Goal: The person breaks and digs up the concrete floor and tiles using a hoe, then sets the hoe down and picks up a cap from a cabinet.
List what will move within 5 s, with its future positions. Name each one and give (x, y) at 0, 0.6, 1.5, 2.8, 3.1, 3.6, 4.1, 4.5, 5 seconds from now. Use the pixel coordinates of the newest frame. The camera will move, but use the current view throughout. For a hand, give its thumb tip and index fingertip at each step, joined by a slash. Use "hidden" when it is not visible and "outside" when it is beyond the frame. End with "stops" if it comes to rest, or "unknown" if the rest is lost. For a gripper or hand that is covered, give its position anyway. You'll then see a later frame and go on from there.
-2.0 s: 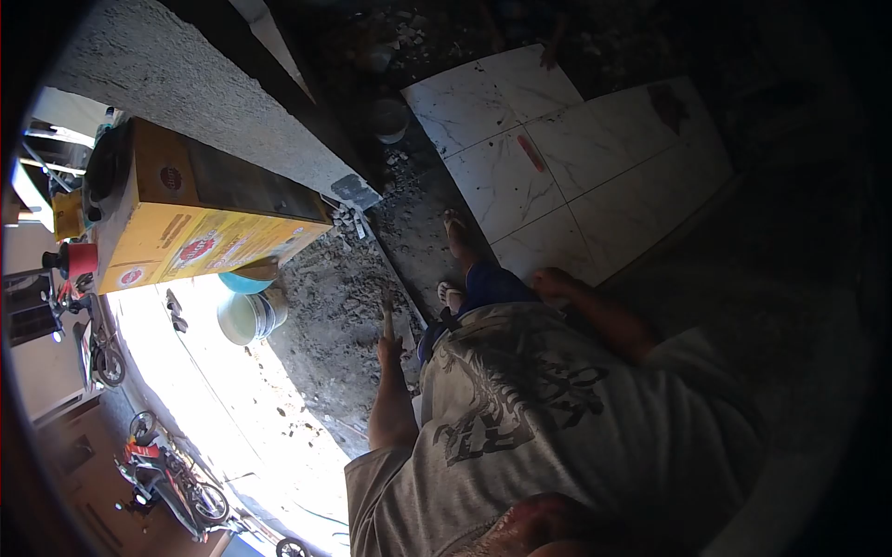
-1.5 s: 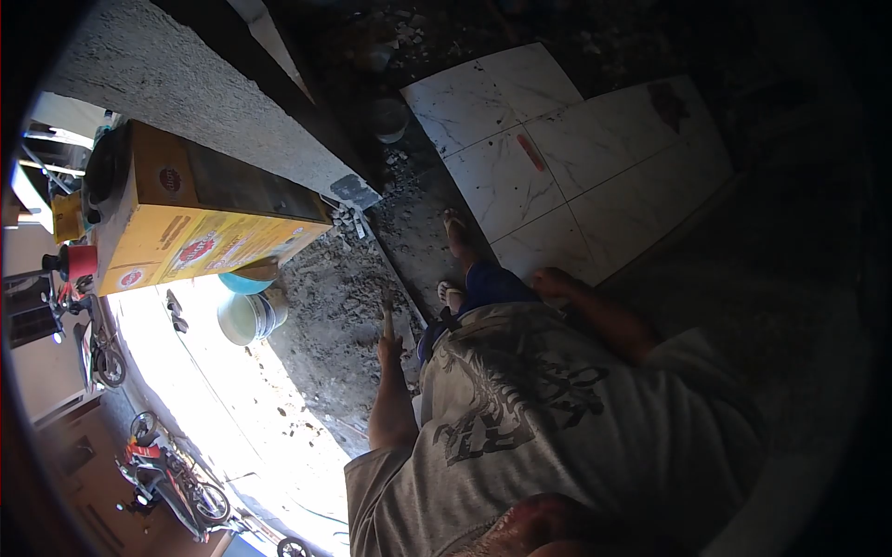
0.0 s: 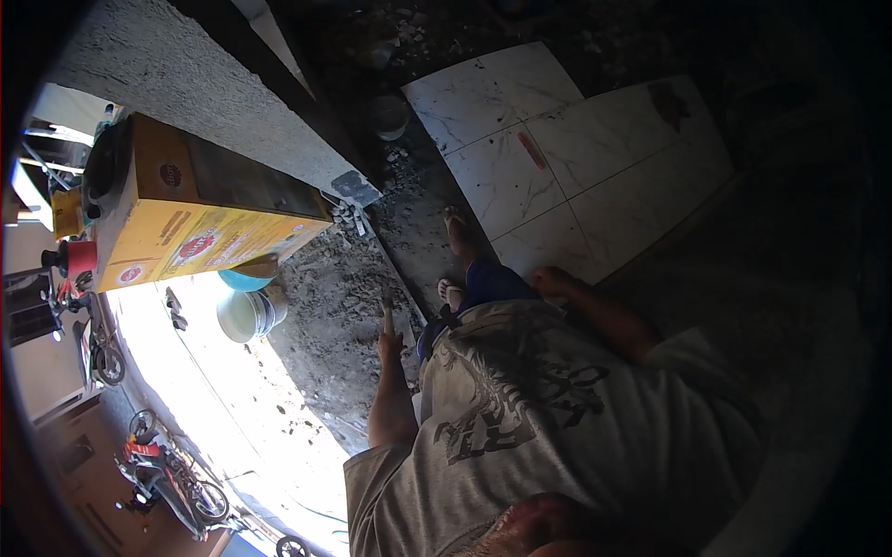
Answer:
right hand: (531, 288)/(537, 283) (533, 287)/(538, 283) (530, 287)/(536, 282) (516, 304)/(517, 287) (506, 297)/(507, 272) (519, 302)/(519, 287) (513, 294)/(512, 287) (512, 289)/(511, 286) (509, 287)/(508, 287)

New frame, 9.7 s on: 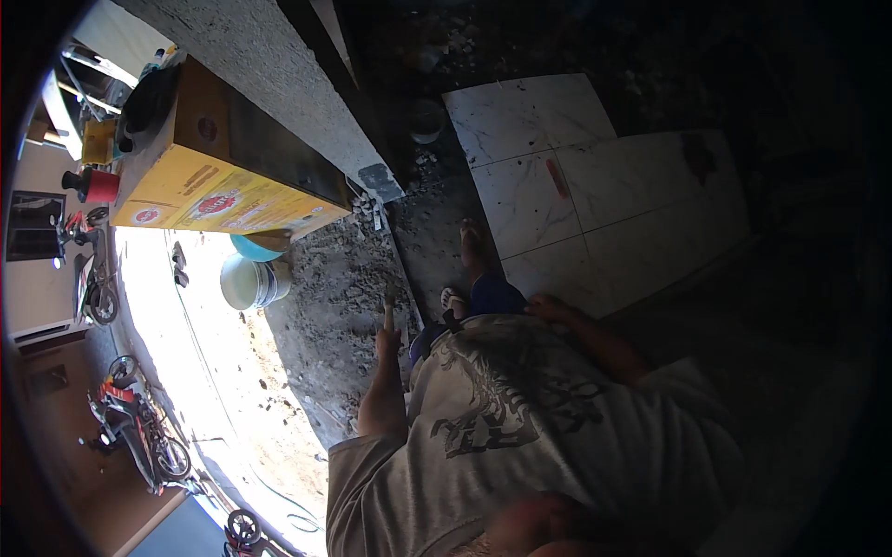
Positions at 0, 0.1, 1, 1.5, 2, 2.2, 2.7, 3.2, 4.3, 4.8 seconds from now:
wooden-handled hoe: (389, 316) (389, 318) (381, 331) (371, 334) (382, 330) (390, 324) (392, 322) (394, 323) (391, 324) (376, 322)
left hand: (397, 330)/(391, 335) (402, 331)/(396, 337) (411, 335)/(399, 335) (385, 351)/(379, 348) (392, 352)/(382, 348) (404, 342)/(393, 342) (405, 338)/(396, 341) (404, 338)/(399, 346) (403, 340)/(399, 345) (404, 331)/(406, 338)
right hand: (523, 310)/(529, 300) (526, 310)/(532, 299) (534, 299)/(537, 293) (521, 300)/(526, 290) (525, 311)/(532, 304) (526, 311)/(531, 302) (530, 314)/(533, 307) (531, 313)/(538, 308) (527, 309)/(533, 300) (459, 284)/(462, 276)

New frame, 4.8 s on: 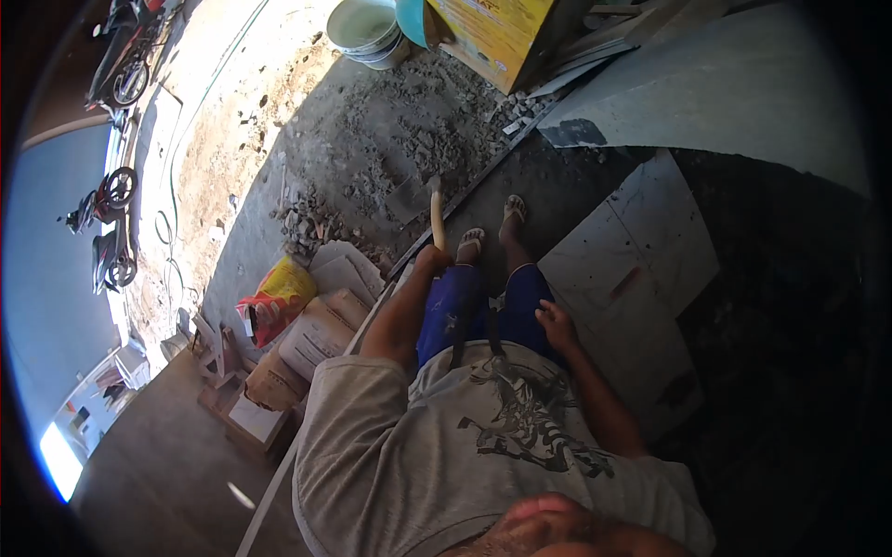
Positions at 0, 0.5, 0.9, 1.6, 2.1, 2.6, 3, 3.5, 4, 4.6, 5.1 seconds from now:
wooden-handled hoe: (438, 223) (409, 193) (389, 137) (413, 138) (422, 184) (400, 166) (439, 165) (638, 260) (677, 297) (673, 332) (699, 345)
left hand: (449, 261)/(441, 264) (402, 264)/(397, 255) (419, 198)/(421, 200) (424, 145)/(420, 148) (438, 205)/(429, 207) (406, 167)/(408, 176) (426, 163)/(428, 173) (607, 259)/(601, 258) (660, 298)/(651, 301) (643, 326)/(638, 322) (675, 338)/(671, 334)
right hand: (537, 310)/(541, 301) (400, 224)/(403, 233) (403, 168)/(407, 158) (433, 183)/(437, 197) (443, 244)/(449, 258) (388, 209)/(395, 212) (430, 219)/(431, 225) (618, 309)/(609, 310) (652, 333)/(651, 322) (681, 362)/(674, 358) (718, 375)/(713, 370)

